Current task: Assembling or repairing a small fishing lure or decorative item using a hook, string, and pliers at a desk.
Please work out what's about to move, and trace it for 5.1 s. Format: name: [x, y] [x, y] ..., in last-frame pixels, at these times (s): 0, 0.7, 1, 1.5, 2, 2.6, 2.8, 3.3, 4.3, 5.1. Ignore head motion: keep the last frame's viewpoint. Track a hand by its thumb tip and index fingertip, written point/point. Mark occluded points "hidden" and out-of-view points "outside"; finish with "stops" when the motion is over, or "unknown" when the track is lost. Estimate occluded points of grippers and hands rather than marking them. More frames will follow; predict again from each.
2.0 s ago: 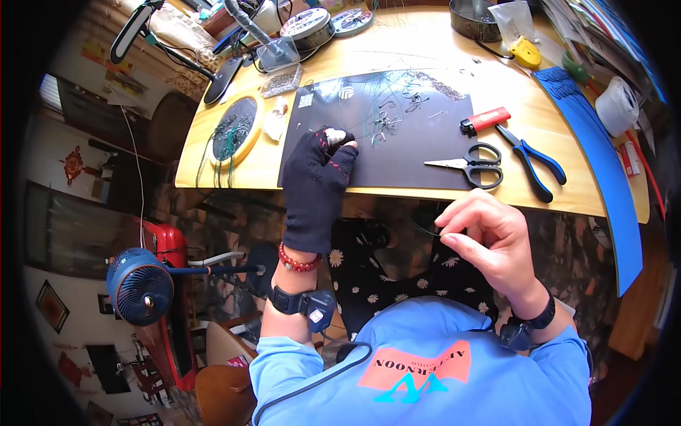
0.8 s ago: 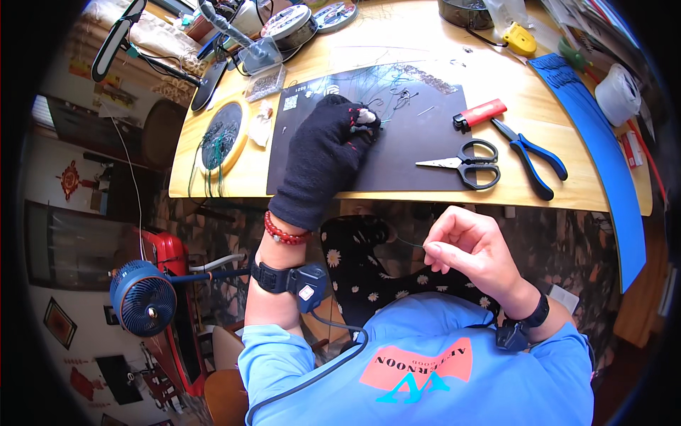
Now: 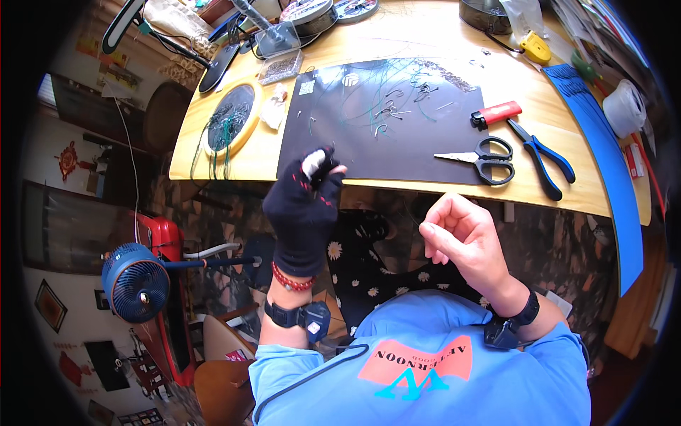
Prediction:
green fishing line: [408, 235] [387, 241] [387, 241] [385, 240] [386, 241] [386, 240] [386, 241] [383, 230] [397, 234] [388, 237]
metal fish hook: hidden [374, 227] [374, 228] [374, 229] [375, 229] [375, 230] [376, 230] [381, 232] [404, 230] [400, 240]
left hand: [337, 168]/[324, 152] [368, 240]/[366, 227] [368, 244]/[367, 229] [368, 245]/[365, 229] [369, 241]/[365, 233] [369, 244]/[367, 237] [370, 245]/[368, 236] [374, 247]/[370, 237] [391, 263]/[373, 226] [372, 241]/[370, 235]
right hand: [424, 228]/[430, 231] [401, 250]/[412, 255] [402, 248]/[411, 254] [401, 246]/[410, 253] [401, 246]/[409, 252] [402, 240]/[410, 248] [399, 241]/[410, 249] [395, 243]/[407, 248] [411, 225]/[413, 227] [408, 234]/[412, 237]

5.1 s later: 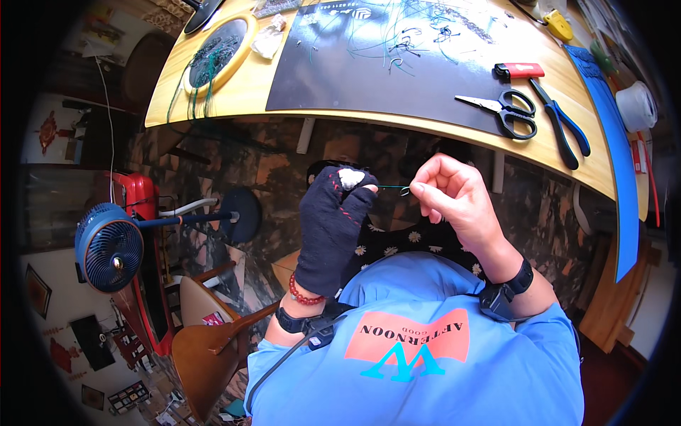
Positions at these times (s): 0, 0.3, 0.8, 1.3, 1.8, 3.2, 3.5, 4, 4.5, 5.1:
green fishing line: [390, 186] [409, 138] [432, 82] hidden hidden [380, 195] [382, 190] [390, 194] [359, 174] [394, 189]
metal fish hook: [405, 191] [424, 157] [449, 91] [440, 94] [443, 117] [399, 196] [406, 192] [406, 195] [421, 184] [396, 191]
left hand: [371, 191]/[369, 184] [374, 136]/[372, 129] [371, 68]/[369, 50] [366, 56]/[354, 29] [348, 106]/[334, 83] [358, 199]/[358, 192] [351, 192]/[350, 184] [373, 198]/[371, 191] [290, 175]/[292, 175] [388, 200]/[385, 192]
right hand: [415, 185]/[419, 189] [444, 158]/[451, 161] [469, 92]/[476, 98] [460, 95]/[467, 99] [460, 118]/[466, 119] [409, 191]/[415, 194] [417, 186]/[423, 190] [416, 190]/[420, 192] [429, 182]/[434, 181] [404, 186]/[405, 191]

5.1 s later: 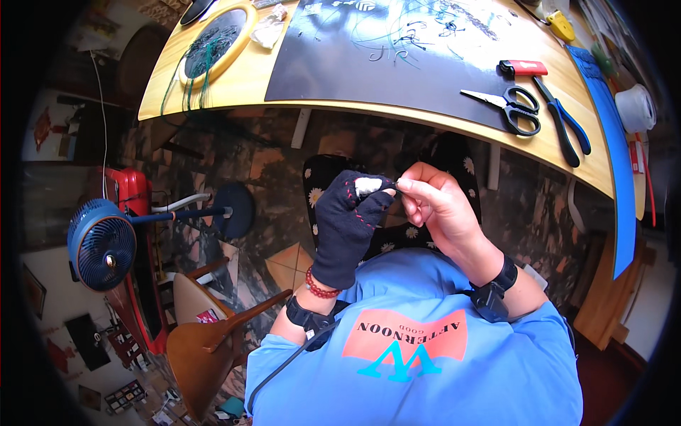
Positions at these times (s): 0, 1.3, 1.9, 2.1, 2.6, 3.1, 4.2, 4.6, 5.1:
green fishing line: [395, 183] [371, 189] [388, 173] [397, 175] [396, 193] [405, 205] [405, 189] [395, 184] [407, 190]
metal fish hook: [397, 185] [386, 192] [386, 193] [386, 195] [398, 191] [408, 206] stops
left hand: [388, 194]/[385, 186] [377, 190]/[375, 184] [386, 197]/[380, 192] [388, 200]/[380, 192] [384, 210]/[380, 194] [383, 201]/[399, 186] [396, 211]/[387, 196] [374, 202]/[397, 169] [389, 189]/[395, 192]
right hand: [405, 179]/[406, 186] [389, 199]/[392, 189] [395, 190]/[395, 194] [397, 194]/[396, 199] [409, 189]/[410, 192] [418, 204]/[420, 205] [418, 198]/[422, 201] [423, 200]/[430, 195] [419, 198]/[423, 197]

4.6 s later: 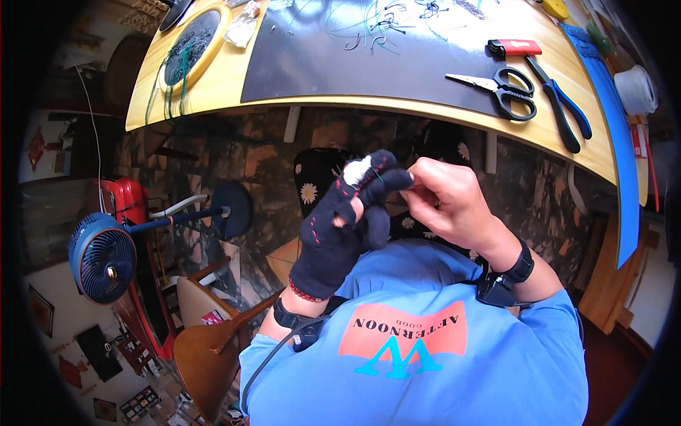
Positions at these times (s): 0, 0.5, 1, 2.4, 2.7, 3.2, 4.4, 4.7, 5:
green fishing line: [381, 179] [395, 184] [392, 175] [391, 187] [383, 171] [394, 166] [395, 185] [382, 175] [392, 178]
metal fish hook: [398, 197] [398, 197] [398, 185] [410, 192] [401, 176] [402, 185] [398, 192] [396, 179] [394, 194]
left hand: [358, 200]/[383, 163] [377, 184]/[385, 185] [356, 173]/[370, 164] [354, 174]/[372, 156] [341, 194]/[376, 149] [330, 175]/[376, 168] [371, 181]/[376, 178] [337, 196]/[381, 155] [353, 175]/[370, 153]
right hand: [413, 194]/[419, 188] [407, 192]/[412, 190] [407, 180]/[410, 180] [419, 186]/[425, 185] [412, 177]/[419, 174] [414, 181]/[419, 178] [412, 188]/[420, 186] [410, 179]/[415, 178] [410, 193]/[418, 189]

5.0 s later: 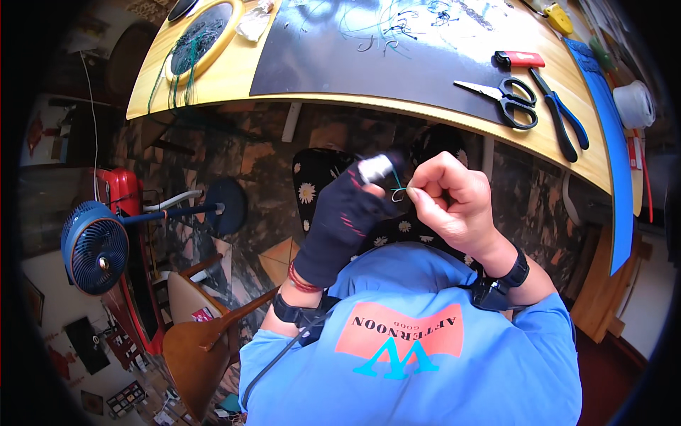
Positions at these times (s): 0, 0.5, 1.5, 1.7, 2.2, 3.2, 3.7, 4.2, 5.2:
green fishing line: [397, 179] [393, 169] [384, 180] [385, 174] [395, 175] [394, 177] [395, 172] [395, 179] [380, 166]
metal fish hook: [398, 194] [400, 184] [396, 191] [401, 178] [399, 186] [405, 196] [404, 192] [406, 196] [392, 181]
left hand: [359, 174]/[375, 154] [310, 162]/[369, 141] [363, 183]/[368, 176] [338, 186]/[384, 161] [379, 184]/[372, 174] [397, 198]/[393, 159] [388, 188]/[379, 152] [399, 197]/[391, 164] [385, 179]/[377, 161]
right hand: [414, 194]/[422, 190] [416, 182]/[421, 182] [411, 189]/[418, 182] [414, 179]/[417, 177] [412, 187]/[420, 185] [418, 197]/[425, 194] [420, 190]/[425, 186] [419, 197]/[424, 193] [414, 189]/[401, 173]

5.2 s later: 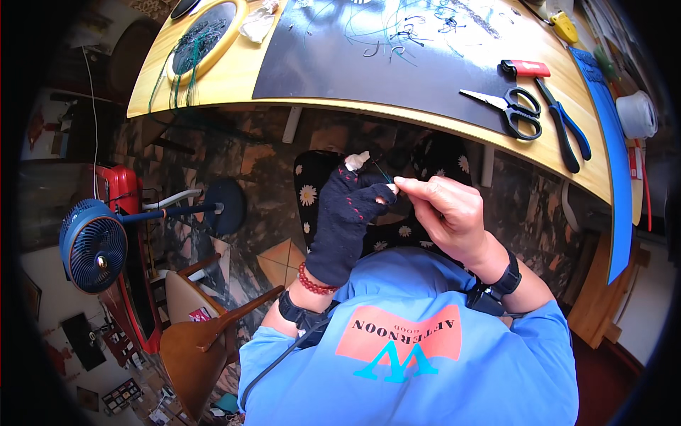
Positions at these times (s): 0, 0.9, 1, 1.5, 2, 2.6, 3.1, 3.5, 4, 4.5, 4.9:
green fishing line: [382, 173] [428, 176] [433, 172] [385, 193] [391, 200] [390, 200] [392, 199] [399, 198] [395, 193] [384, 194] [396, 199]
metal fish hook: [394, 187] [381, 204] [380, 196] hidden hidden hidden hidden hidden [379, 195] [379, 194] [385, 200]
left hand: [387, 185]/[379, 167] [375, 198]/[360, 175] [376, 196]/[362, 172] [381, 199]/[366, 172] [385, 200]/[375, 179] [384, 199]/[379, 187] [382, 206]/[374, 181] [383, 208]/[378, 189] [372, 203]/[364, 190] [372, 202]/[370, 184] [378, 205]/[378, 192]
right hand: [415, 196]/[403, 181] [491, 166]/[475, 166] [480, 174]/[466, 166] [400, 200]/[401, 194] [402, 199]/[404, 200] [401, 199]/[405, 195] [416, 192]/[413, 196] [422, 179]/[420, 182] [422, 182]/[419, 181] [433, 178]/[424, 185] [424, 171]/[418, 172]

